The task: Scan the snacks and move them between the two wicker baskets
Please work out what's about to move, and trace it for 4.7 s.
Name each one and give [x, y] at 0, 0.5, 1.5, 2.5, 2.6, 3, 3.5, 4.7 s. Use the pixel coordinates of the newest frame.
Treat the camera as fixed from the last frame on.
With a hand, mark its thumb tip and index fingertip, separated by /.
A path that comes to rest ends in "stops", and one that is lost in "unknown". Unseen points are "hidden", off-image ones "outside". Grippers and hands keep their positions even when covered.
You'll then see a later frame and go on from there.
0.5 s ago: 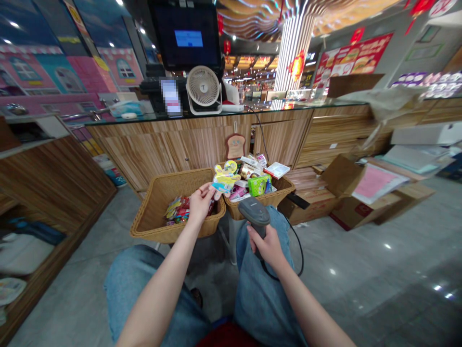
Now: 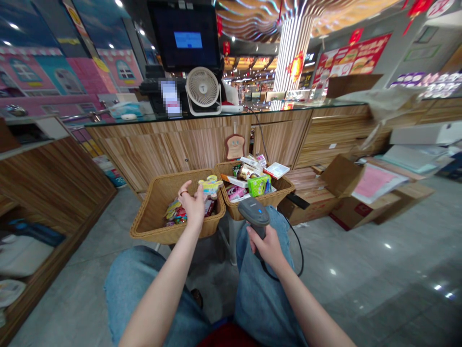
yellow mouse-shaped candy pack: [210, 186] [200, 198] [200, 198] hidden hidden hidden hidden hidden
bright green snack box: [258, 185] [258, 185] [242, 184] [226, 190] [226, 191] [226, 191] hidden [183, 215]
left hand: [201, 186]/[193, 183] [234, 187]/[231, 177] [234, 188]/[235, 180] [218, 196]/[220, 191] [218, 196]/[220, 191] [217, 196]/[220, 191] [207, 190]/[197, 180] [229, 188]/[234, 185]

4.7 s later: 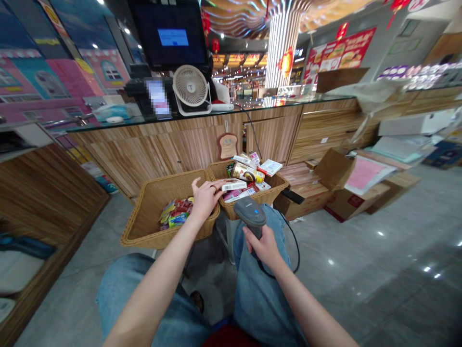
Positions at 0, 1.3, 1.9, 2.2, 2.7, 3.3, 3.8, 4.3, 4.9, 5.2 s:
gray handheld barcode scanner: [250, 213] [250, 212] [252, 211] [255, 214] [255, 214] [268, 201] [248, 199] [246, 199] [246, 200] [250, 204]
white and orange snack box: [232, 185] [227, 173] [171, 200] stops
white and orange snack box: [244, 161] [244, 161] [244, 161] [242, 165] [248, 166] [219, 165] [220, 178] [218, 176] [218, 177] [202, 175]
left hand: [222, 189]/[227, 185] [218, 177]/[220, 173] [212, 180]/[207, 169] [243, 171]/[231, 158] [243, 169]/[242, 166] [210, 172]/[212, 167] [212, 185]/[213, 179] [212, 183]/[213, 179] [210, 183]/[213, 179] [195, 181]/[196, 176]
right hand: [242, 227]/[248, 235] [243, 226]/[247, 232] [244, 226]/[249, 235] [248, 225]/[253, 239] [246, 227]/[253, 241] [257, 216]/[263, 221] [243, 216]/[245, 216] [244, 214]/[244, 214] [243, 213]/[243, 214] [248, 220]/[248, 216]

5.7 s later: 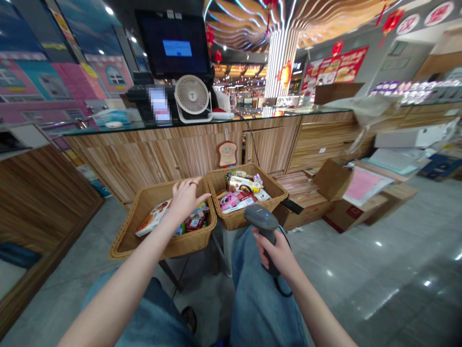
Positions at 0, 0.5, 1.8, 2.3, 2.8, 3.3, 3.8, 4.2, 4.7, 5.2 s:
yellow and white chocolate snack cup: [244, 184] [247, 184] [215, 193] [215, 193] [193, 199] [172, 204] stops
yellow and white chocolate snack cup: hidden hidden [244, 182] [244, 182] [244, 182] [244, 182] [247, 179] [247, 179] [247, 170] [231, 191]
left hand: [207, 191]/[201, 178] [238, 192]/[238, 173] [206, 204]/[206, 189] [205, 203]/[205, 189] [194, 191]/[184, 174] [241, 186]/[233, 177] [240, 183]/[236, 174] [240, 184]/[238, 176] [243, 181]/[241, 172] [225, 198]/[215, 189]

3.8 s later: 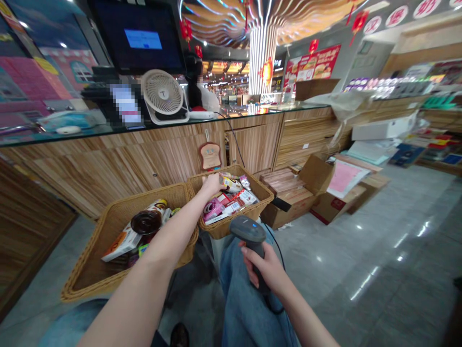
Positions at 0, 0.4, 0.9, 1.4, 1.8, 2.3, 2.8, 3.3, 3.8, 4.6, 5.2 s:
gray handheld barcode scanner: [248, 231] [246, 231] [246, 231] [246, 232] [229, 239] [224, 239] [234, 238] [249, 233] [248, 234] [242, 233] [235, 249]
yellow and white chocolate snack cup: [231, 184] [230, 185] [229, 176] [211, 202] [209, 204] [210, 203] [199, 198] [172, 210] stops
pink snack pack: [213, 209] [213, 209] [213, 209] [213, 209] [213, 209] [213, 209] [213, 209] [213, 209] [218, 206] [200, 206] [200, 208]
left hand: [225, 187]/[220, 178] [224, 189]/[222, 181] [227, 186]/[224, 176] [207, 209]/[195, 200] [199, 217]/[195, 199] [200, 217]/[197, 199] [190, 211]/[184, 197] [186, 209]/[181, 199] [226, 213]/[221, 199] [200, 217]/[194, 193] [193, 219]/[185, 203]
right hand: [243, 246]/[241, 247] [241, 248]/[240, 247] [240, 247]/[240, 246] [239, 249]/[240, 246] [218, 261]/[229, 259] [214, 261]/[223, 259] [224, 259]/[233, 256] [240, 250]/[242, 248] [240, 250]/[242, 250] [236, 253]/[237, 251] [228, 269]/[235, 271]

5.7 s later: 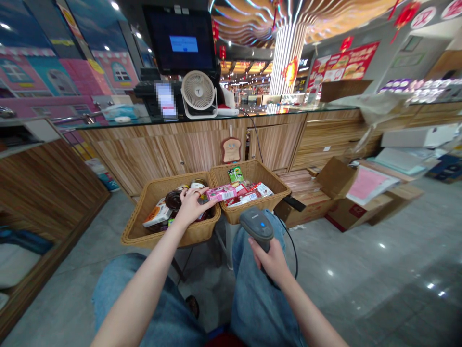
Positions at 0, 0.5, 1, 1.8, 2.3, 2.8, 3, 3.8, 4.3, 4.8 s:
gray handheld barcode scanner: [256, 226] [259, 225] [261, 222] [269, 215] [268, 215] [266, 213] [252, 218] [250, 222] [269, 216] [273, 219]
pink snack pack: [222, 193] [215, 191] [192, 195] [158, 201] stops
red snack packet with white label: hidden hidden [237, 188] [237, 188] [243, 185] [233, 181] [228, 182] [207, 183] [200, 214] [200, 214]
left hand: [214, 198]/[210, 190] [213, 198]/[204, 187] [182, 187]/[169, 178] [235, 191]/[237, 190] [238, 188]/[236, 185] [231, 177]/[223, 177] [225, 182]/[217, 179] [205, 180]/[200, 177] [218, 187]/[218, 180] [232, 191]/[233, 186]
right hand: [247, 238]/[253, 246] [250, 237]/[252, 242] [251, 234]/[253, 238] [264, 225]/[260, 227] [263, 227]/[259, 227] [260, 226]/[257, 226] [249, 235]/[250, 231] [252, 238]/[248, 229] [260, 230]/[263, 234] [261, 230]/[263, 237]

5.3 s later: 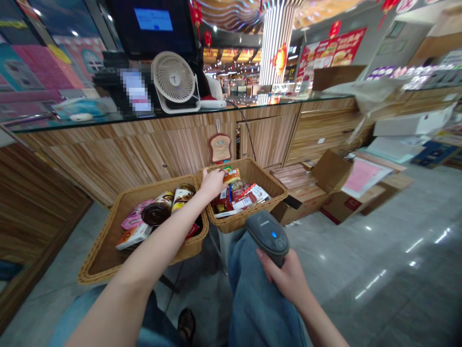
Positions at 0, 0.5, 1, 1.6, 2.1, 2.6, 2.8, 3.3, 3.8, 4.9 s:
gray handheld barcode scanner: [268, 234] [257, 237] [252, 236] [258, 235] [259, 235] [262, 236] [263, 236] [261, 235] [262, 240] [253, 242]
small orange snack pack: [230, 176] [224, 198] [223, 200] [183, 182] [167, 197] stops
green oval candy pack with white back: [227, 176] [227, 176] [227, 176] [227, 176] [227, 176] [229, 175] [229, 174] [221, 175] [222, 188] [167, 180]
left hand: [227, 184]/[228, 175] [213, 205]/[219, 193] [214, 208]/[217, 199] [182, 193]/[175, 182] [214, 182]/[221, 171] [229, 172]/[238, 176] [227, 171]/[235, 176] [209, 184]/[211, 166] [201, 197]/[214, 205] [149, 199]/[153, 198]
right hand: [256, 251]/[259, 257] [246, 257]/[249, 252] [242, 255]/[244, 251] [248, 255]/[250, 253] [248, 252]/[255, 259] unknown

